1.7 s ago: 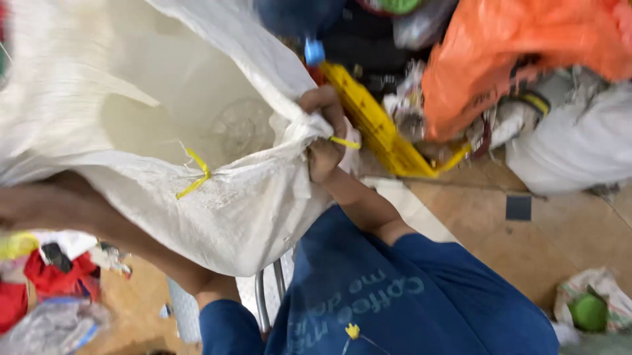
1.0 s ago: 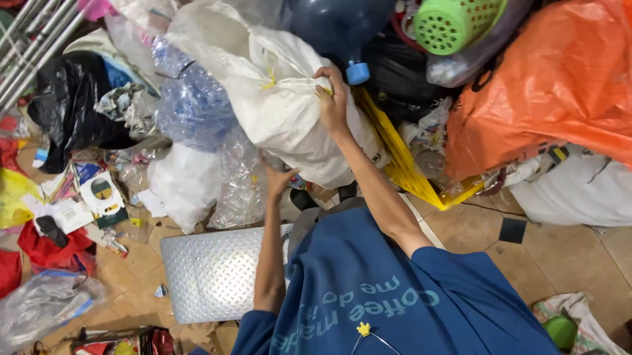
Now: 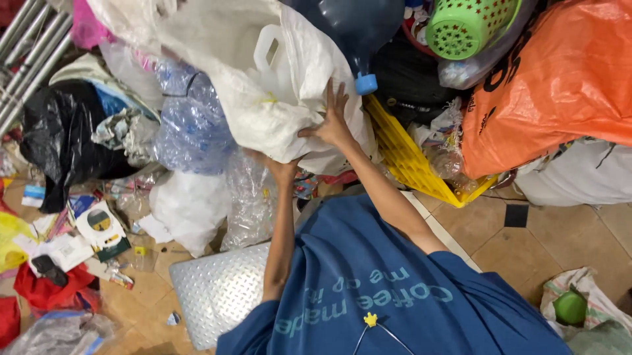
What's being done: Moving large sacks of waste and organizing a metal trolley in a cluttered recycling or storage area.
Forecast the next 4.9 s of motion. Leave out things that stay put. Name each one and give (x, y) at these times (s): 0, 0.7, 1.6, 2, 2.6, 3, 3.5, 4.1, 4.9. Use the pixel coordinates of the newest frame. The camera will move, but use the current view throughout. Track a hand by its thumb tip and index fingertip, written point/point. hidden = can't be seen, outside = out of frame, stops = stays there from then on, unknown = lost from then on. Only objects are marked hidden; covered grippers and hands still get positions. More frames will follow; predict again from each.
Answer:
large white woven sack: (284, 84) (278, 84) (301, 116) (306, 120) stops
metal platform trolley: (229, 291) (229, 291) (229, 291) (229, 291) (241, 311) (247, 312) (251, 306) (264, 302) (288, 280)
left hand: (304, 148)/(264, 137) (303, 119)/(246, 105) (315, 188)/(288, 178) (293, 329)/(281, 335) (308, 341)/(303, 341) outside (313, 333)/(311, 333) (323, 316)/(321, 319) (362, 294)/(353, 294)
right hand: (298, 136)/(333, 78) (294, 106)/(328, 64) (323, 174)/(344, 143) (310, 219)/(309, 189) outside (320, 335)/(307, 334) (323, 321)/(310, 316) (333, 326)/(326, 315) (356, 305)/(356, 298)

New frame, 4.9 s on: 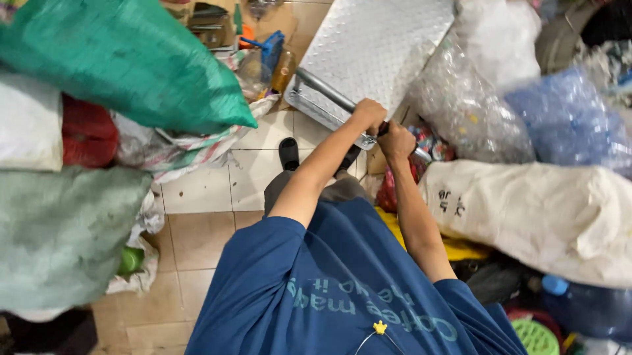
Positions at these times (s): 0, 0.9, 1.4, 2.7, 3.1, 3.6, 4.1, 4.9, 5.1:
metal platform trolley: (373, 54) (335, 105) (324, 134) (269, 205) (253, 217) (224, 237) (202, 277) (163, 331) (156, 345)
left hand: (369, 130)/(373, 123) (316, 174)/(316, 172) (322, 209)/(323, 205) (238, 257)/(238, 254) (231, 284)/(231, 280) (204, 319)/(204, 314) (168, 336)/(170, 331) outside outside
right hand: (385, 124)/(391, 130) (328, 193)/(331, 192) (329, 227)/(334, 226) (242, 268)/(254, 264) (227, 308)/(239, 303) (196, 336)/(200, 333) (167, 353)/(177, 352) outside outside

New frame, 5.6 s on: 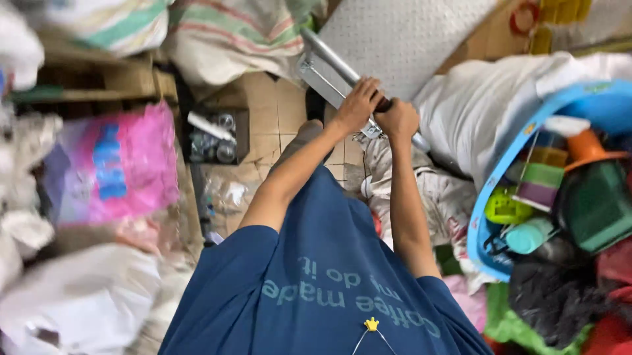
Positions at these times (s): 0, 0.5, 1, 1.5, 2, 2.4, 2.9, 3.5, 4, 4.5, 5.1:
metal platform trolley: (400, 41) (353, 51) (340, 58) (408, 48) stops
black box of bottles and cups: (217, 136) (217, 136) (217, 136) (217, 136) (234, 142) (250, 122) (236, 118) outside outside (419, 41) outside
left hand: (370, 106)/(381, 91) (354, 128)/(363, 115) (348, 134)/(353, 117) (228, 178)/(219, 183) (231, 166)/(231, 167) (235, 145)/(231, 144) (215, 137)/(210, 142) (176, 4)/outside outside (385, 20)/(379, 17) (352, 92)/(356, 84)
right hand: (380, 103)/(389, 106) (359, 129)/(366, 125) (360, 128)/(370, 112) (235, 126)/(230, 119) (265, 118)/(261, 109) (303, 127)/(299, 115) (303, 148)/(299, 127) (317, 91)/(314, 64) (423, 63)/(439, 38) (434, 98)/(438, 85) (384, 119)/(382, 113)

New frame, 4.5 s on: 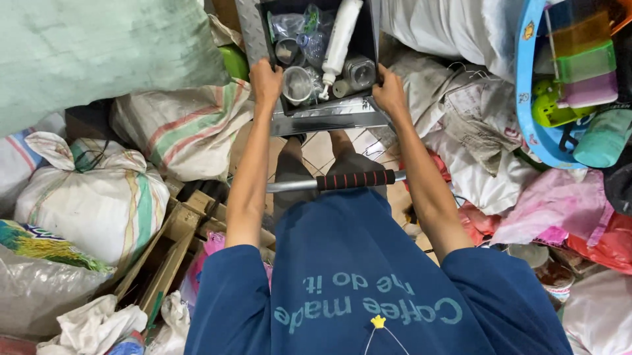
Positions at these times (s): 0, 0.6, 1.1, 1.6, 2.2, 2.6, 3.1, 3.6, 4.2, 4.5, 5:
metal platform trolley: (308, 30) (308, 30) (303, 36) outside outside outside outside outside outside outside outside
black box of bottles and cups: (321, 51) outside stops
left hand: (279, 64)/(272, 65) (304, 175)/(303, 158) (301, 175)/(297, 164) (292, 124)/(289, 112) (277, 60)/(274, 44) (275, 38)/(272, 23) (271, 29)/(268, 16) outside outside outside outside
right hand: (378, 84)/(372, 65) (346, 166)/(342, 154) (324, 186)/(326, 165) (331, 138)/(340, 115) (338, 64)/(342, 57) (330, 45)/(348, 49) (335, 37)/(346, 31) (330, 0)/outside outside outside outside

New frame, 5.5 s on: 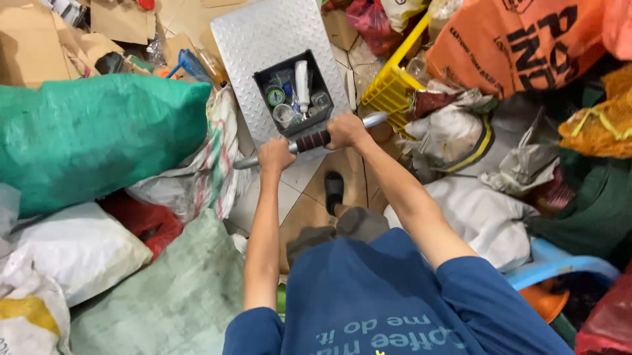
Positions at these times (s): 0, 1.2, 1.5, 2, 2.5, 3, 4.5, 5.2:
metal platform trolley: (279, 67) (247, 12) (253, 22) (255, 13) outside outside outside outside
black box of bottles and cups: (293, 94) (293, 94) (293, 94) (293, 94) (293, 94) (293, 94) (233, 62) (246, 15)
left hand: (290, 154)/(285, 147) (277, 114)/(272, 111) (295, 116)/(288, 112) (282, 98)/(277, 96) (256, 59)/(252, 58) (206, 4)/(204, 3) outside outside
right hand: (328, 143)/(337, 133) (313, 96)/(319, 80) (327, 94)/(333, 80) (318, 80)/(321, 67) (292, 42)/(295, 32) outside outside outside

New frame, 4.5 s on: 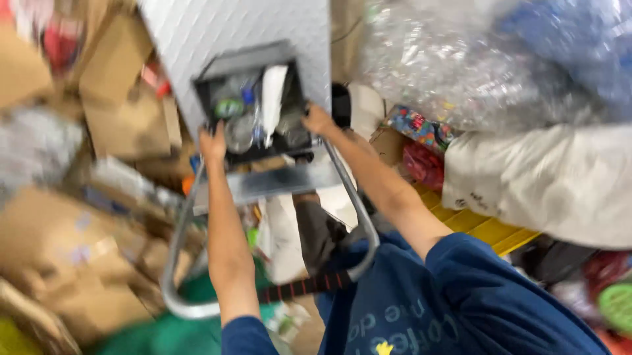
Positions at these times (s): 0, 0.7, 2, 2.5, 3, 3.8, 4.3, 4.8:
black box of bottles and cups: (253, 106) (325, 105) hidden hidden hidden hidden hidden hidden
clear bag of plastic cups: (469, 71) (469, 71) (469, 71) (469, 71) (467, 79) (462, 94) (405, 92) (401, 71)
left hand: (222, 121)/(207, 123) (173, 123)/(190, 107) outside (390, 97)/(385, 98) (420, 123)/(413, 117) (472, 159)/(480, 120) (391, 137)/(388, 110) (408, 95)/(406, 84)
right hand: (302, 117)/(308, 103) (355, 145)/(358, 135) unknown

